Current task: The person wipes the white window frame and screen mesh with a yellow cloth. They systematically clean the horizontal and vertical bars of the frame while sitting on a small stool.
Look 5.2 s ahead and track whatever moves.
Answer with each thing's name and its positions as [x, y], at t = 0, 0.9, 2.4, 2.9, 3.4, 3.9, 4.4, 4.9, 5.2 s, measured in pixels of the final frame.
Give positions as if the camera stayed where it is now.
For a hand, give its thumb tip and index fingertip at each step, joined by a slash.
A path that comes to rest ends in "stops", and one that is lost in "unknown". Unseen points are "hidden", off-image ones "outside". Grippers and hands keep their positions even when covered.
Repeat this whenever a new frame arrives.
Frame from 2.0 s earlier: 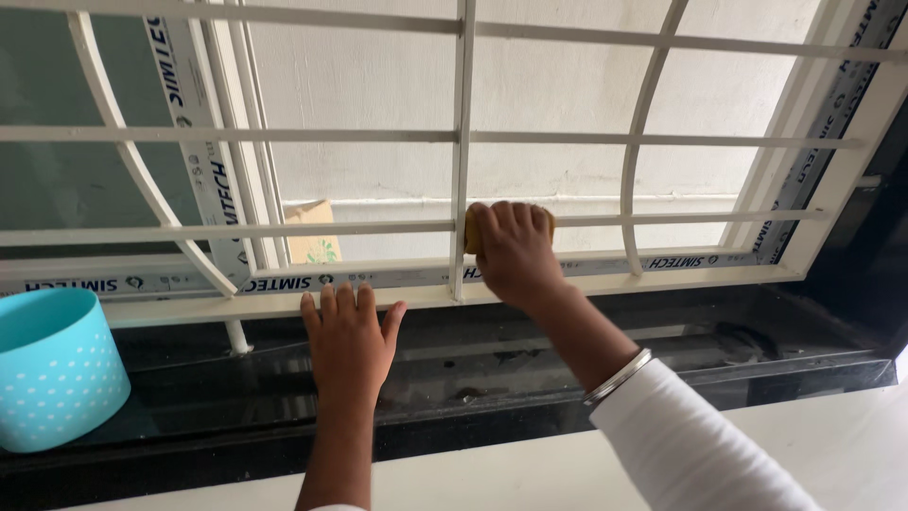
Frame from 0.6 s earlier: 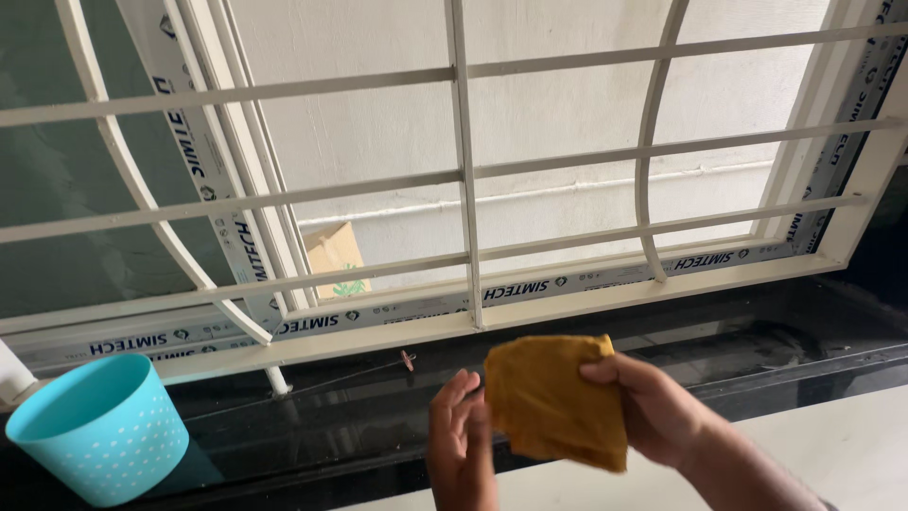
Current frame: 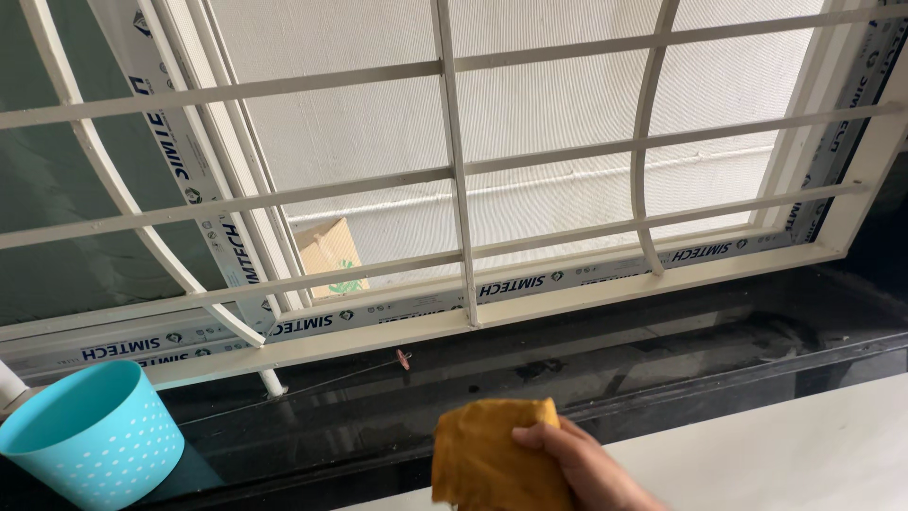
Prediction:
yellow cloth: [494, 457] [428, 438] [437, 262] [468, 271] [459, 270] [411, 271] [456, 344] [481, 354] [476, 367]
left hand: [507, 445]/[512, 409] [463, 458]/[429, 428] [425, 228]/[407, 229] [458, 244]/[442, 273] [446, 297]/[441, 251] [368, 246]/[394, 253] [423, 311]/[445, 314] [441, 338]/[450, 325] [431, 351]/[448, 344]
right hand: [518, 422]/[503, 422] [533, 390]/[514, 390] [580, 250]/[585, 245] [555, 235]/[578, 259] [557, 233]/[583, 261] [560, 239]/[572, 238] [485, 417]/[499, 375] [511, 300]/[516, 304] [497, 313]/[507, 305]

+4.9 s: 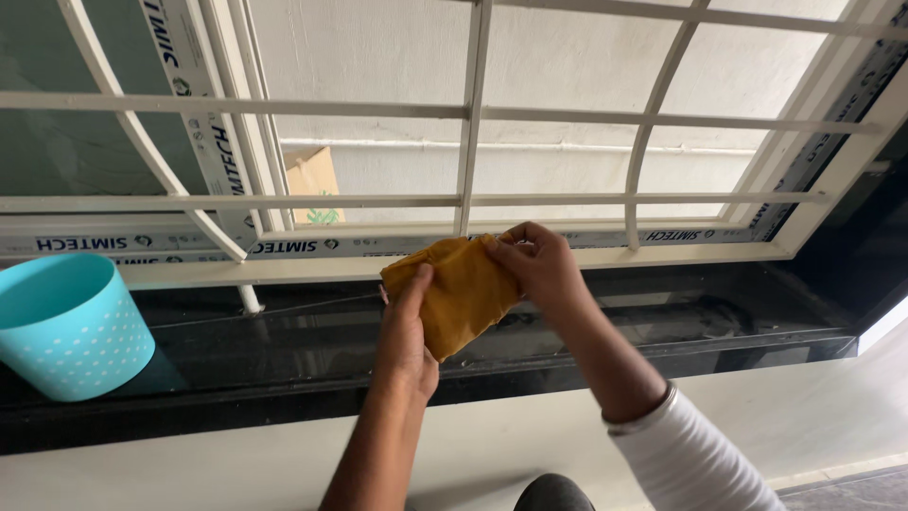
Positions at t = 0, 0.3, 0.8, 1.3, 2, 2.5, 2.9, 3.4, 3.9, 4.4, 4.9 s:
yellow cloth: [457, 292] [450, 304] [429, 307] [413, 181] [441, 208] [347, 200] [252, 202] [336, 204] [415, 205] [264, 210] [428, 213]
left hand: [421, 272]/[429, 262] [409, 284]/[423, 281] [412, 296]/[410, 281] [395, 194]/[390, 166] [478, 238]/[432, 196] [362, 195]/[347, 194] [273, 185]/[257, 202] [427, 186]/[408, 203] [418, 199]/[398, 194] [313, 241]/[252, 198] [444, 243]/[416, 191]
right hand: [493, 244]/[496, 249] [478, 255]/[488, 249] [490, 267]/[488, 249] [536, 236]/[545, 222] [534, 180]/[554, 214] [541, 178]/[556, 215] [535, 182]/[556, 223] stops

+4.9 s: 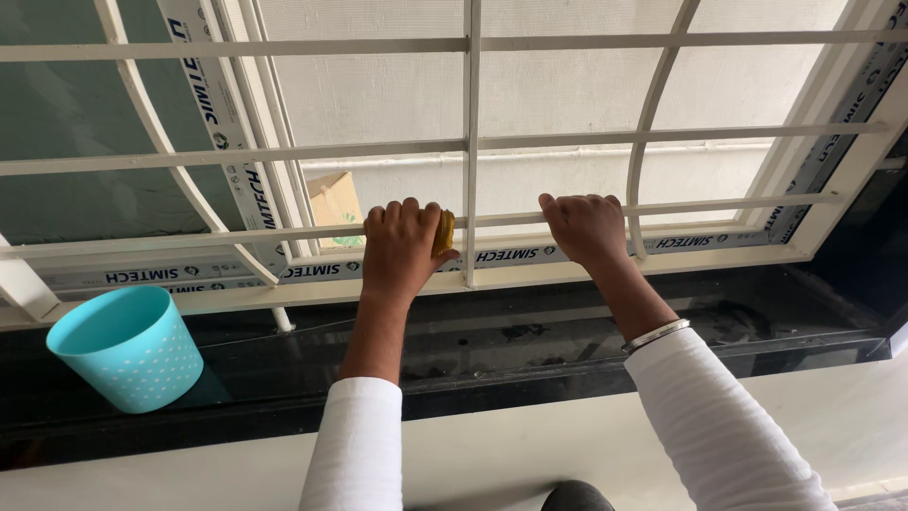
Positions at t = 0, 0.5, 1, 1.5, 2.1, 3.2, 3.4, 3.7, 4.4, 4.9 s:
yellow cloth: [441, 231] [356, 235] [319, 236] [456, 226] [351, 232] [453, 222] [451, 222] [429, 227] [290, 234] [462, 227]
left hand: [457, 259]/[429, 212] [382, 253]/[350, 223] [350, 255]/[319, 222] [443, 238]/[452, 210] [347, 245]/[342, 221] [430, 228]/[435, 200] [427, 226]/[436, 205] [412, 239]/[417, 208] [277, 250]/[277, 218] [439, 230]/[438, 210]

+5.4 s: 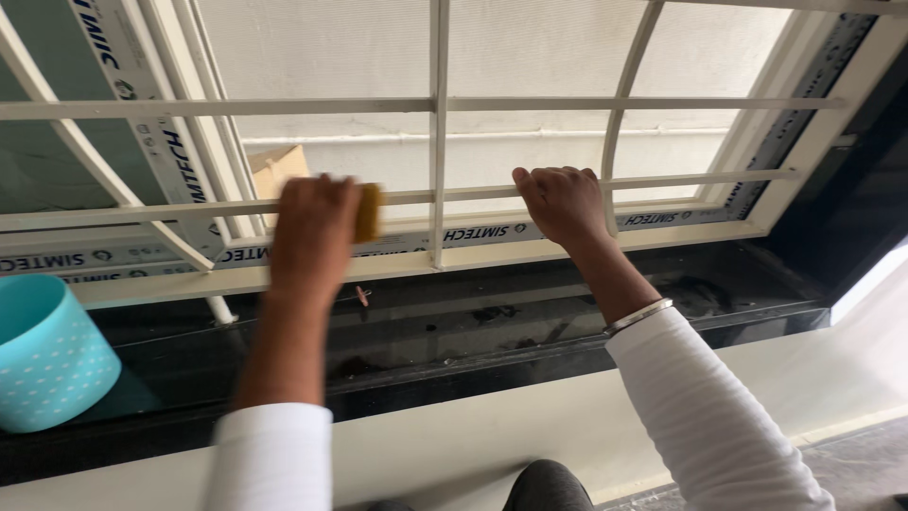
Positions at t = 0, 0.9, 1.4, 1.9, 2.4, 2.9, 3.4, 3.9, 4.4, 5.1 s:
yellow cloth: [366, 213] [363, 212] [384, 214] [226, 221] [421, 203] [375, 214] [106, 162] [358, 114] [356, 112] [159, 111]
left hand: [343, 223]/[349, 184] [353, 209]/[340, 181] [362, 227]/[363, 185] [209, 242]/[200, 192] [399, 207]/[392, 175] [352, 222]/[359, 182] [138, 172]/[128, 149] [353, 125]/[343, 92] [335, 139]/[334, 80] [147, 145]/[122, 90]

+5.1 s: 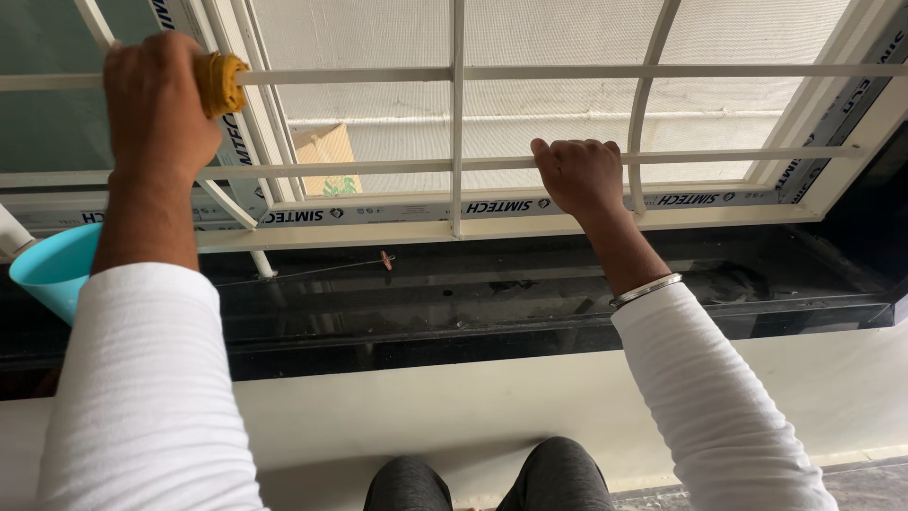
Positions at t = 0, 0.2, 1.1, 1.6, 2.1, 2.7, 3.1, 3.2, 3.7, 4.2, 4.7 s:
yellow cloth: [218, 84] [277, 80] [355, 83] [214, 84] [409, 82] [379, 88] [298, 85] [301, 85] [379, 78] [395, 96] [300, 88]
left hand: [208, 115]/[189, 65] [261, 107]/[247, 62] [323, 78]/[325, 56] [196, 101]/[187, 69] [384, 78]/[377, 43] [351, 81]/[355, 36] [266, 99]/[266, 66] [269, 96]/[267, 67] [355, 66]/[351, 33] [372, 95]/[368, 59] [285, 85]/[268, 51]
right hand: [538, 143]/[558, 181] [540, 143]/[557, 181] [539, 143]/[559, 179] [530, 149]/[557, 179] [514, 164]/[559, 182] [514, 166]/[558, 184] [514, 164]/[559, 182] [514, 165]/[558, 183] [516, 165]/[558, 184] [519, 171]/[562, 184] [520, 174]/[563, 188]

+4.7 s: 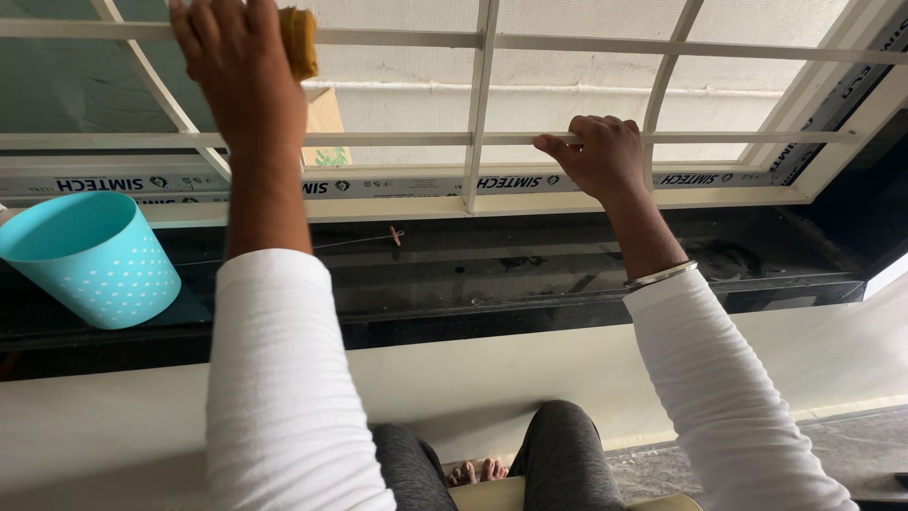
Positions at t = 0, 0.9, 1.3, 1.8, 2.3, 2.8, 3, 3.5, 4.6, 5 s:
yellow cloth: [298, 43] [409, 52] [390, 82] [467, 136] [314, 141] [308, 138] [437, 139] [435, 135] [460, 136] [437, 138]
left hand: [281, 39]/outside [403, 60]/[406, 12] [383, 90]/[368, 65] [454, 158]/[455, 110] [294, 147]/[294, 122] [300, 143]/[294, 127] [419, 128]/[415, 115] [418, 123]/[417, 109] [443, 122]/[432, 107] [418, 130]/[420, 115]

